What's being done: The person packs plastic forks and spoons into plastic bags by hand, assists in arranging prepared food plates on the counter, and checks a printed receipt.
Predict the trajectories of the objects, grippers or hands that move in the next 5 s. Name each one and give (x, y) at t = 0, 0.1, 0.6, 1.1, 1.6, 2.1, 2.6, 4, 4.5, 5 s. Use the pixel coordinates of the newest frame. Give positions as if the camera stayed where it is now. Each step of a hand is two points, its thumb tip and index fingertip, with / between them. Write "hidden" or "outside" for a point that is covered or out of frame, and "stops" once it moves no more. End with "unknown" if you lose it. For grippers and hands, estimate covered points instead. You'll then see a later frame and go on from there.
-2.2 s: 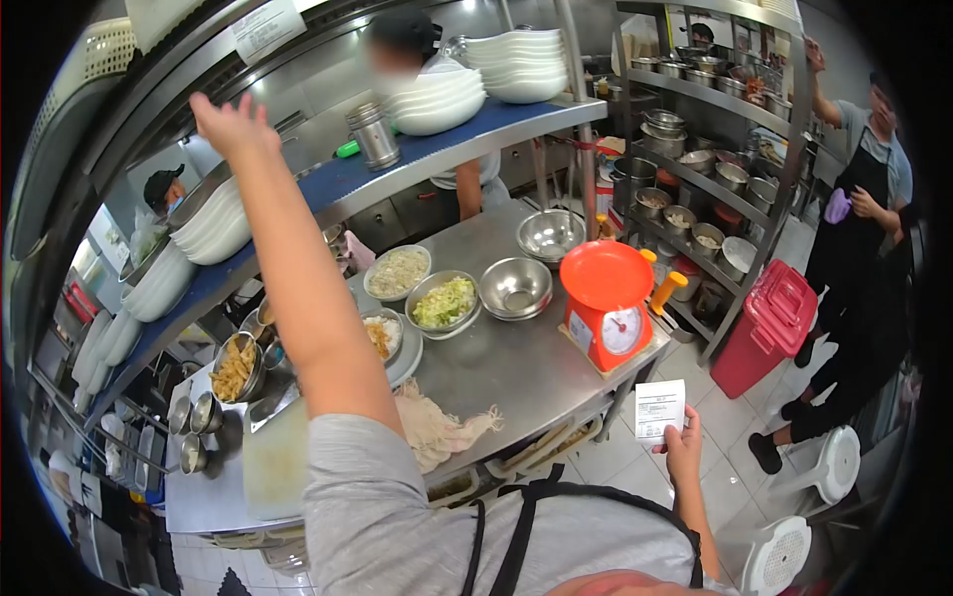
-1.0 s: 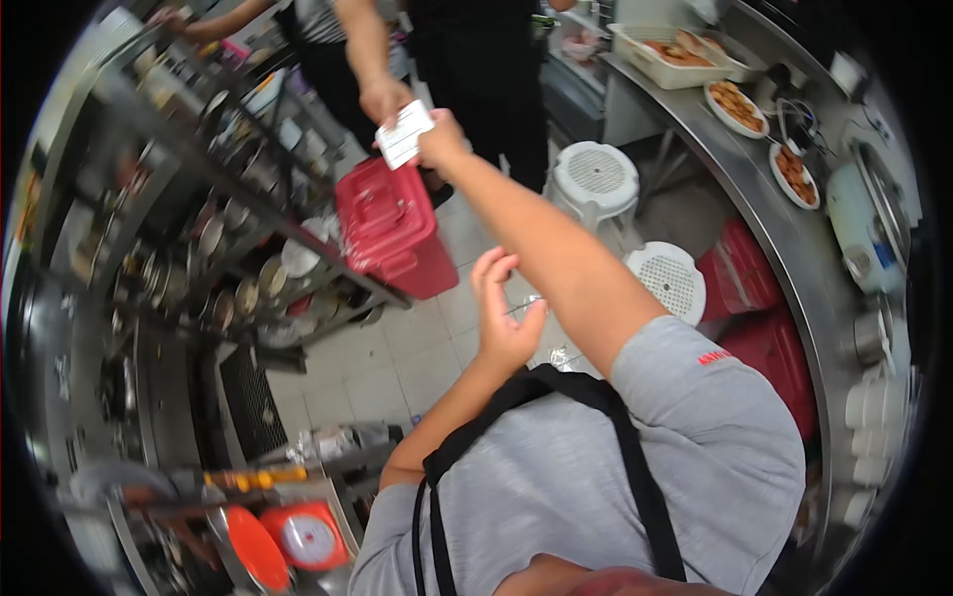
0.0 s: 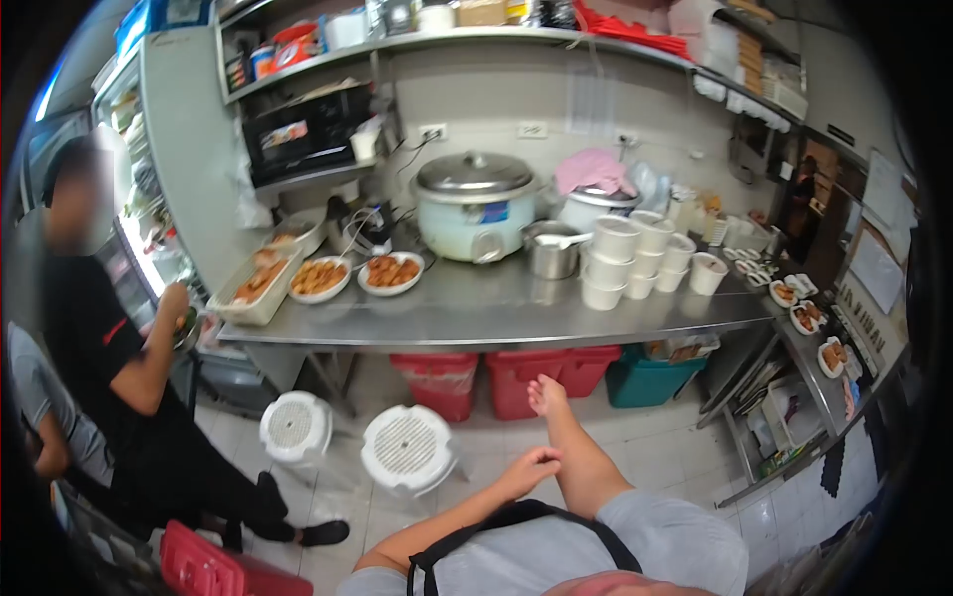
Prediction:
large plastic bag of cutlery with blue print: hidden hidden hidden hidden hidden hidden hidden (728, 354) (569, 282) (520, 257)
clear fork packet with green label: hidden hidden hidden hidden hidden hidden hidden hidden (566, 302) (525, 273)
left hand: (557, 467)/(560, 454) (612, 465)/(618, 457) (657, 419)/(655, 440) (673, 356)/(676, 358) (708, 370)/(704, 357) (690, 337)/(678, 333) (675, 320)/(672, 324) (722, 363)/(720, 364) (548, 283)/(544, 288) (513, 280)/(494, 271)
right hand: (539, 377)/(536, 376) (597, 381)/(594, 381) (638, 392)/(636, 395) (683, 478)/(681, 480) (730, 434)/(727, 438) (712, 472)/(709, 477) (725, 402)/(720, 404) (744, 382)/(736, 383) (592, 293)/(580, 301) (545, 281)/(545, 276)

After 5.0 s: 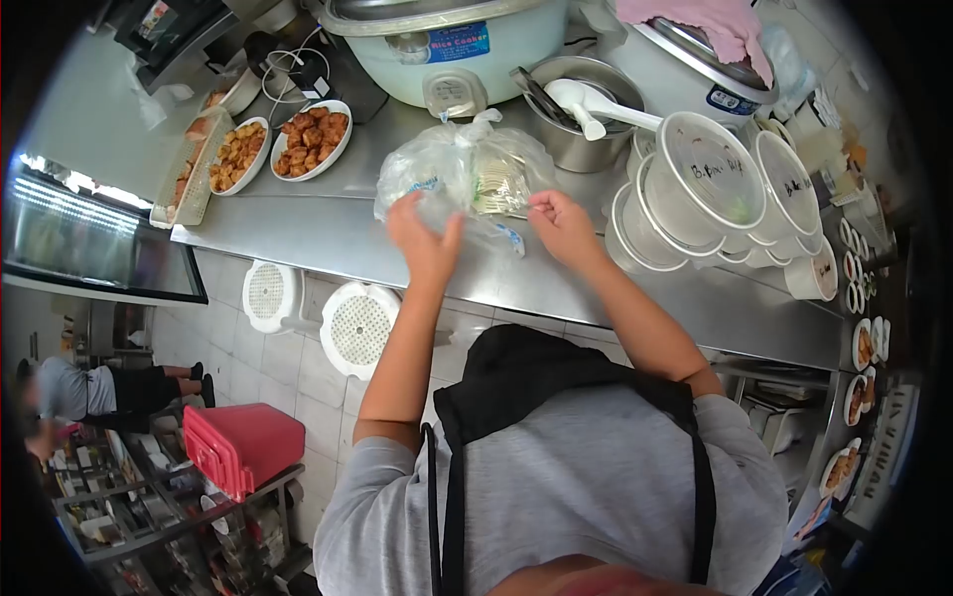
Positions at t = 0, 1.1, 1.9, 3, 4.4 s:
large plastic bag of cutlery with blue print: (465, 179) (431, 177) stops
clear fork packet with green label: (494, 183) (472, 167) (404, 179) (398, 192) (398, 192)
bunch of cream plastic forks: hidden hidden (434, 193) (434, 203) (444, 225)
left hand: (455, 211)/(418, 191) (471, 185)/(466, 177) (423, 193)/(433, 183) (426, 206)/(429, 197) (406, 197)/(415, 194)
right hand: (529, 213)/(539, 193) (521, 166)/(522, 156) (453, 202)/(460, 209) (454, 215)/(456, 215) (448, 249)/(454, 253)

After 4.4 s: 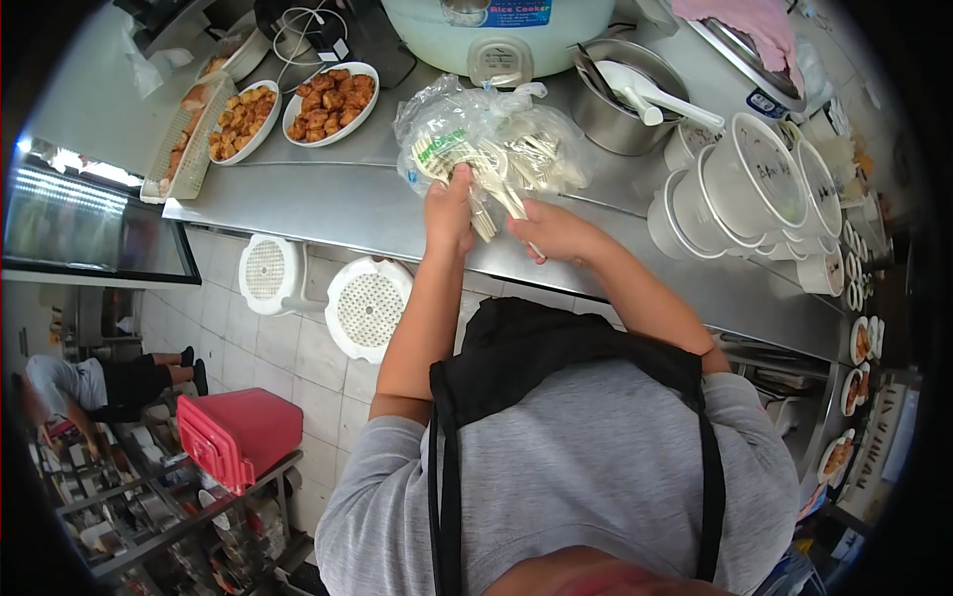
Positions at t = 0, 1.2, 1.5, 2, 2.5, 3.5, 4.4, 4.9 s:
clear fork packet with green label: (448, 159) (448, 137) (453, 139) (461, 145) (502, 193) (542, 182) (548, 183) (500, 160)
bunch of cream plastic forks: (503, 198) (543, 236) (578, 243) (570, 246) (568, 222) (579, 230) (576, 230) (619, 204)
left hand: (463, 164)/(470, 162) (458, 127)/(473, 128) (449, 134)/(462, 130) (455, 139)/(466, 132) (505, 194)/(522, 185) (521, 176)/(561, 167) (528, 183)/(550, 185) (496, 165)/(517, 159)
right hand: (508, 224)/(511, 229) (538, 253)/(537, 262) (569, 264)/(549, 267) (565, 271)/(553, 271) (549, 236)/(542, 230) (577, 272)/(572, 267) (578, 262)/(570, 266) (591, 235)/(585, 228)

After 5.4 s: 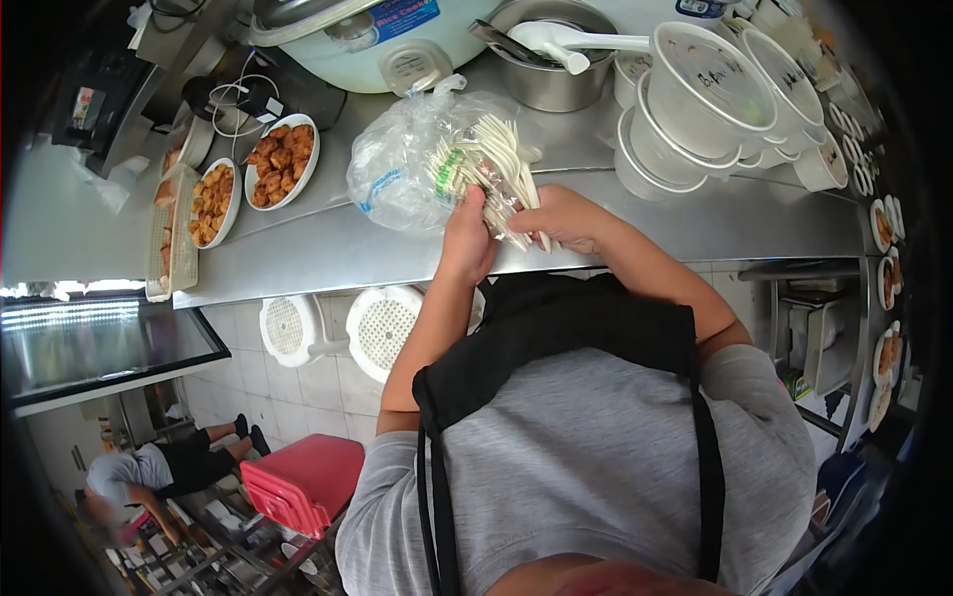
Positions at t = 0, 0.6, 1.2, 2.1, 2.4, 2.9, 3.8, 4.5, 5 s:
clear fork packet with green label: (459, 179) (455, 186) (338, 217) (327, 203) stops
bunch of cream plastic forks: (511, 171) (515, 183) (541, 205) (537, 165) (513, 156) (555, 200) (858, 111) (873, 112) (812, 155)
small clear plastic bag: hidden hidden hidden hidden hidden hidden outside hidden (854, 86)
left hand: (470, 183)/(494, 172) (474, 194)/(482, 186) (338, 213)/(350, 207) (330, 203)/(307, 219) (448, 219)/(438, 179) (652, 182)/(634, 176) (813, 112)/(802, 97) (833, 123)/(813, 104) (833, 163)/(809, 102)
right hand: (510, 223)/(509, 223) (520, 230)/(520, 231) (547, 244)/(549, 243) (543, 205)/(539, 203) (533, 214)/(527, 209) (660, 148)/(602, 138) unknown

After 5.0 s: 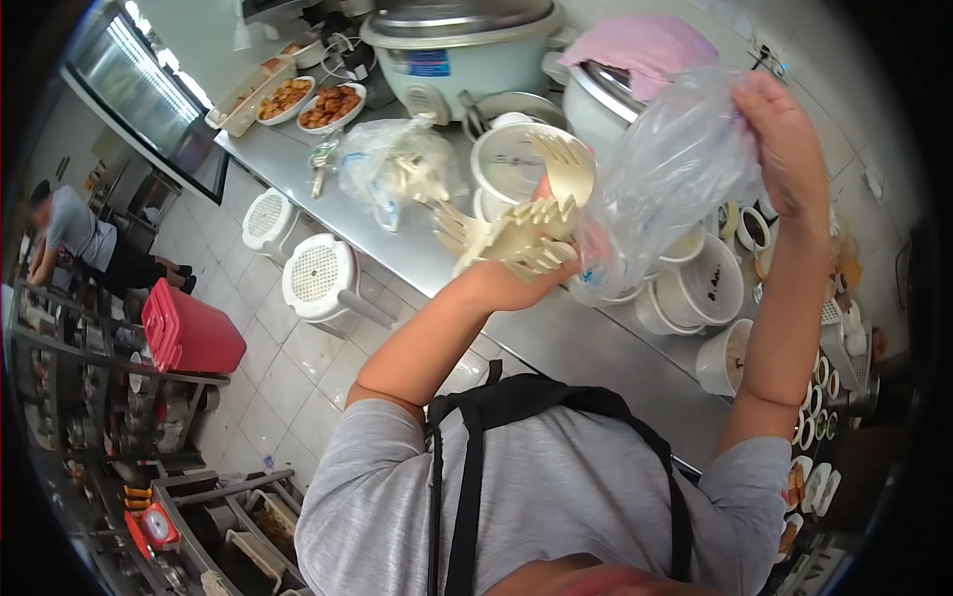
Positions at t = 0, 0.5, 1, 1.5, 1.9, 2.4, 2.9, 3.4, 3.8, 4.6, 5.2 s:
bunch of cream plastic forks: (524, 221) (259, 204) (344, 156) (317, 179) (306, 166) (295, 173) (277, 158) (285, 157) (289, 152) (282, 167) (286, 159)
small clear plastic bag: (663, 176) (281, 229) (291, 196) (294, 158) (272, 151) (239, 153) (251, 142) (267, 136) (263, 130) (260, 151) (279, 150)
left hand: (570, 247)/(565, 180) (282, 227)/(289, 228) (301, 210)/(294, 203) (287, 161)/(289, 161) (274, 152)/(277, 152) (269, 147)/(271, 148) (265, 153)/(266, 155) (260, 152)/(257, 148) (266, 141)/(266, 135) (267, 152)/(267, 152) (282, 157)/(283, 157)
right hand: (736, 82)/(726, 83) (270, 242)/(278, 190) (316, 170)/(320, 172) (332, 189)/(330, 167) (297, 175)/(301, 179) (292, 180)/(297, 173) (270, 180)/(273, 176) (276, 159)/(279, 163) (281, 149)/(285, 153) (275, 169)/(274, 170) (316, 163)/(325, 148)

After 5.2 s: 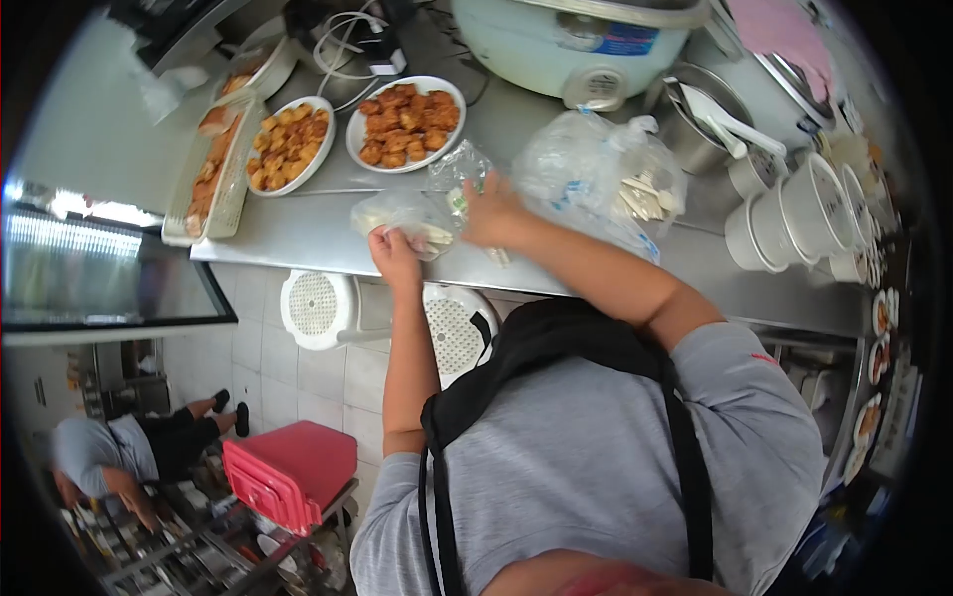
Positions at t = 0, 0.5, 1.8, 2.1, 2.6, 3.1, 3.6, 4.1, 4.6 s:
large plastic bag of cutlery with blue print: (599, 179) (599, 179) (579, 153) (577, 156) (589, 164) (574, 164) (576, 167) (555, 178) (565, 158)
clear fork packet with green label: (466, 191) (610, 96) (611, 154) (611, 154) (601, 196) (588, 192) (601, 189) hidden hidden
bunch of cream plastic forks: (407, 231) (413, 226) (433, 222) stops
small clear plastic bag: (401, 223) (420, 218) (439, 216) stops
left hand: (394, 231)/(394, 230) (404, 241)/(376, 235) (568, 116)/(562, 111) (571, 127)/(565, 121) (575, 123)/(572, 121) (545, 144)/(540, 143) (551, 154)/(546, 151) (649, 176)/(647, 175) (575, 111)/(580, 109)
right hand: (471, 215)/(472, 188) (627, 140)/(622, 106) (613, 149)/(611, 132) (611, 163)/(613, 149) (594, 154)/(589, 155) (585, 217)/(588, 173) (637, 230)/(622, 198) (543, 159)/(529, 160) (607, 146)/(584, 132)

